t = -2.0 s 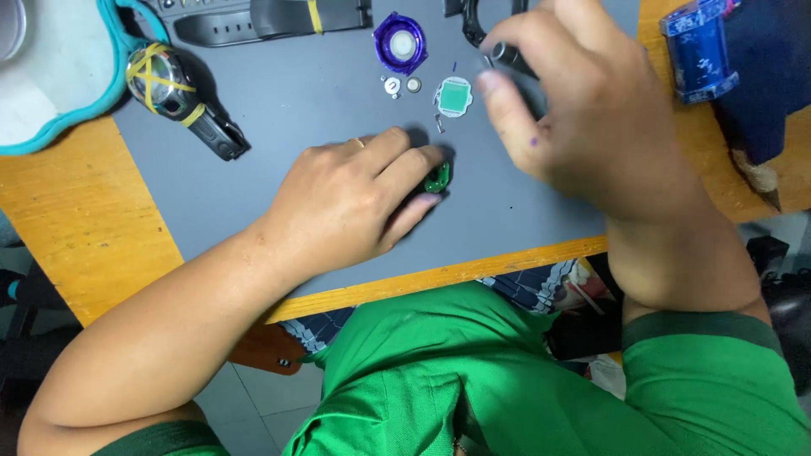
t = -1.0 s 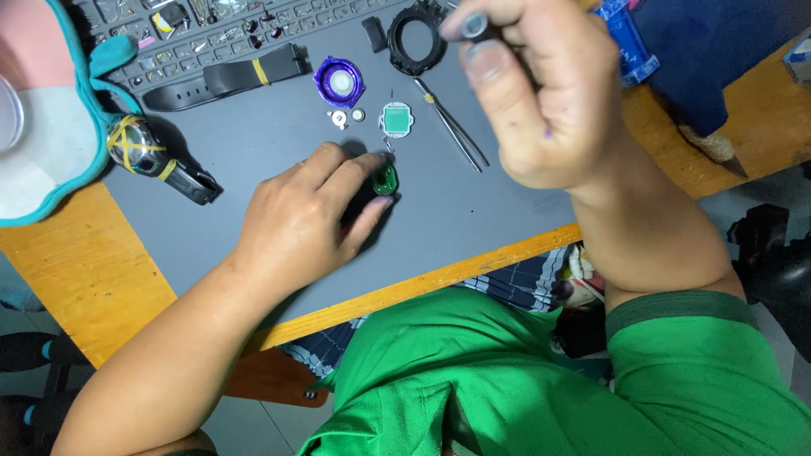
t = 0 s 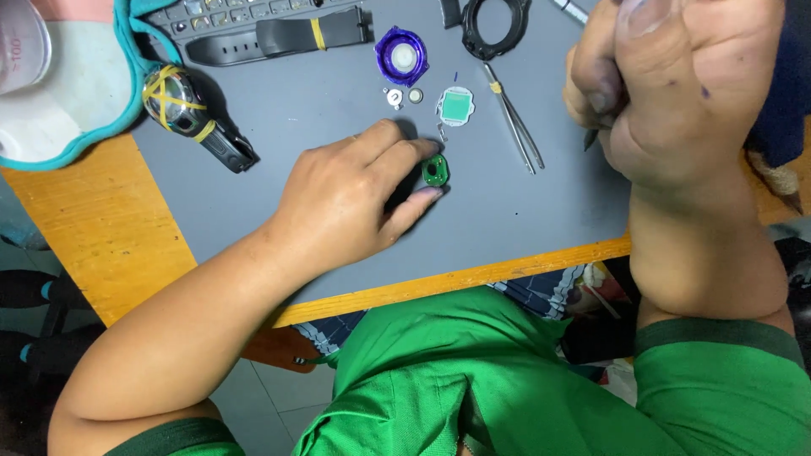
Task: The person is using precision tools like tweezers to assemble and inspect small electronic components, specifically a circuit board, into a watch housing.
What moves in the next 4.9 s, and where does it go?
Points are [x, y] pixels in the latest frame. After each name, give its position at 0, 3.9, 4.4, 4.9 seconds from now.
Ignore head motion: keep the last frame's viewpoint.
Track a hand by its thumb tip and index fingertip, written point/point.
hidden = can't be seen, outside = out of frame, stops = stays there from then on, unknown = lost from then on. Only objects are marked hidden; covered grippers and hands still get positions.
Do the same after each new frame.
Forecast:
green circuit board: [435, 171] [423, 179] [429, 176] [368, 125]
dark grey precision screwdriver: [592, 133] [583, 103] stops
small screwdriver bit: hidden hidden [465, 203] [382, 133]
left hand: [436, 190]/[428, 147] [419, 206]/[418, 154] [424, 193]/[409, 163] [381, 153]/[333, 127]

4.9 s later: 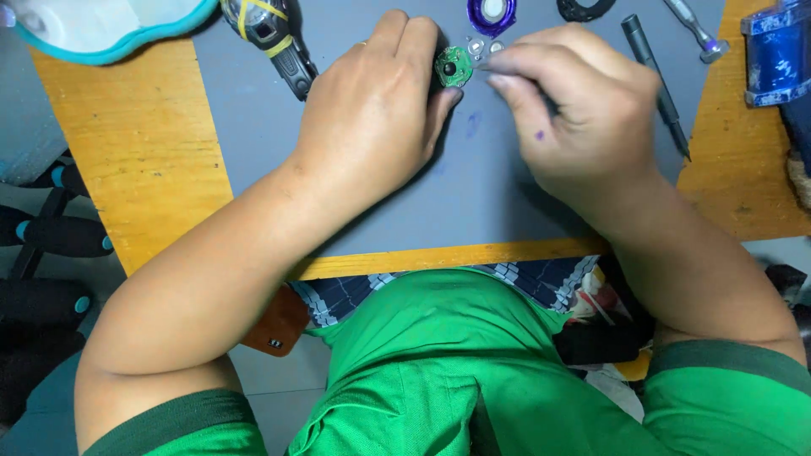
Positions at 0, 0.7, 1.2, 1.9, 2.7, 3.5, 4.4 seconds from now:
green circuit board: [454, 67] [450, 62] [454, 50] [461, 64] [456, 78] [473, 42] [455, 74]
small screwdriver bit: [482, 68] [465, 73] hidden hidden hidden [511, 32] [467, 80]
left hand: [456, 101]/[421, 61] [425, 91]/[398, 84] [456, 78]/[445, 70] [450, 77]/[449, 53] [453, 87]/[452, 61] [455, 35]/[475, 38] [459, 96]/[445, 46]
right hand: [500, 64]/[498, 62] [476, 77]/[475, 74] [481, 74]/[473, 70] [481, 77]/[470, 74] [482, 70]/[471, 64] [534, 32]/[525, 31] [482, 78]/[478, 75]

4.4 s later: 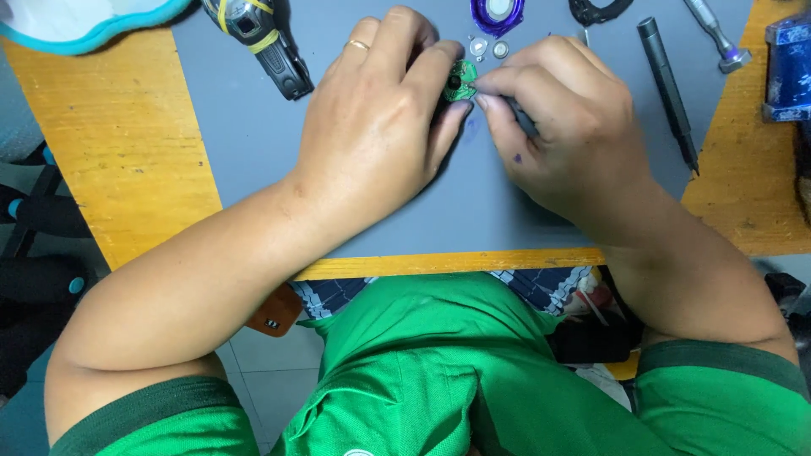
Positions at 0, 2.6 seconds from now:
green circuit board: [460, 80] [489, 76]
black watch case ring: [599, 8] [537, 70]
left hand: [463, 103]/[449, 49] [497, 103]/[481, 39]
right hand: [489, 85]/[485, 82] [527, 120]/[568, 31]

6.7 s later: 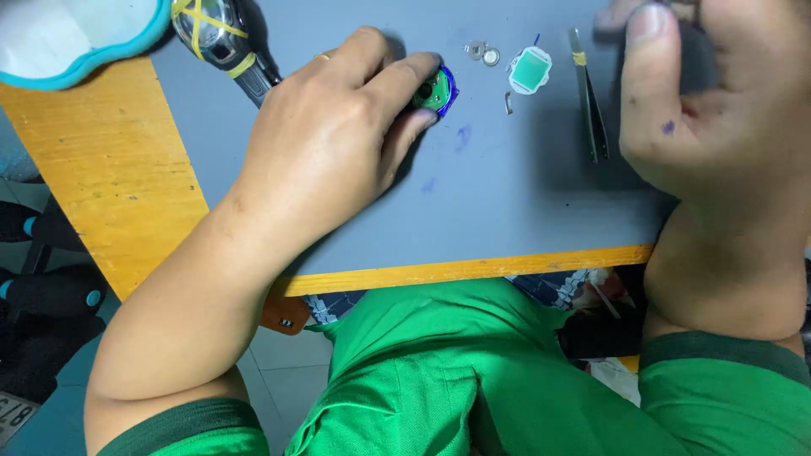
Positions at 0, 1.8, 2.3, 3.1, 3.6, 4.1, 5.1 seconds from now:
green circuit board: [432, 90] [427, 97] [412, 99] [428, 97] [421, 93] [425, 97] [429, 102]
purple watch housing: [446, 91] [441, 96] [423, 96] [445, 97] [437, 92] [437, 100] [432, 103]
left hand: [422, 109]/[428, 59] [448, 118]/[429, 65] [442, 116]/[406, 75] [446, 109]/[425, 65] [439, 105]/[413, 62] [431, 104]/[420, 64] [390, 79]/[414, 35]

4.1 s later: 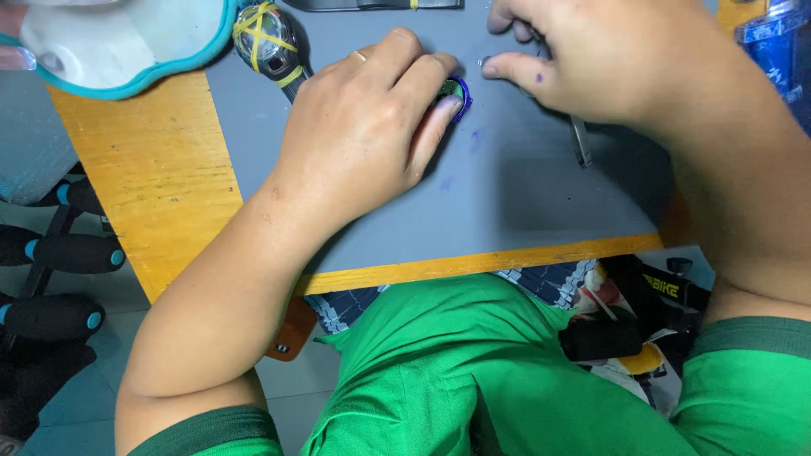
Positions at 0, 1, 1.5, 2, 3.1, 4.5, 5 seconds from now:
green circuit board: [451, 92] [454, 96] [453, 97] [447, 98] [476, 80] [462, 105] [456, 101]
purple watch housing: [461, 95] [457, 98] [464, 98] [460, 96] [441, 58] stops
left hand: [454, 100]/[445, 68] [422, 79]/[443, 42] [451, 117]/[447, 72] [448, 118]/[438, 79] [458, 76]/[472, 79] [455, 115]/[459, 81] [444, 124]/[455, 84]

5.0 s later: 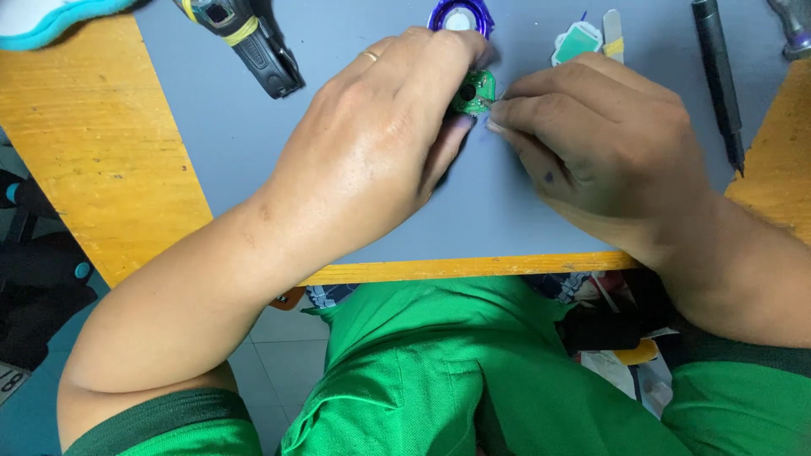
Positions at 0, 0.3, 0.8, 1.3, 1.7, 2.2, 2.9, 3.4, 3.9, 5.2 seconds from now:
green circuit board: [474, 91] [478, 98] [475, 100] [482, 87] [493, 89] [502, 91] [483, 105] [495, 93] hidden [508, 98]
small screwdriver bit: [490, 104] [486, 104] hidden hidden hidden [509, 122] [493, 115] [506, 114] hidden [511, 114]
left hand: [455, 118]/[474, 66] [464, 113]/[468, 90] [461, 108]/[476, 80] [473, 100]/[462, 117] [472, 98]/[465, 114] [485, 105]/[501, 112] [459, 126]/[505, 53] [466, 112]/[525, 16] [494, 115]/[515, 105] [493, 111]/[513, 73]
right hand: [503, 107]/[499, 120] [510, 101]/[495, 115] [522, 104]/[488, 111] [530, 107]/[493, 118] [545, 107]/[516, 134] [665, 139]/[714, 103] [506, 126]/[507, 118] [524, 124]/[525, 124] [527, 118]/[525, 122] [532, 120]/[529, 118]

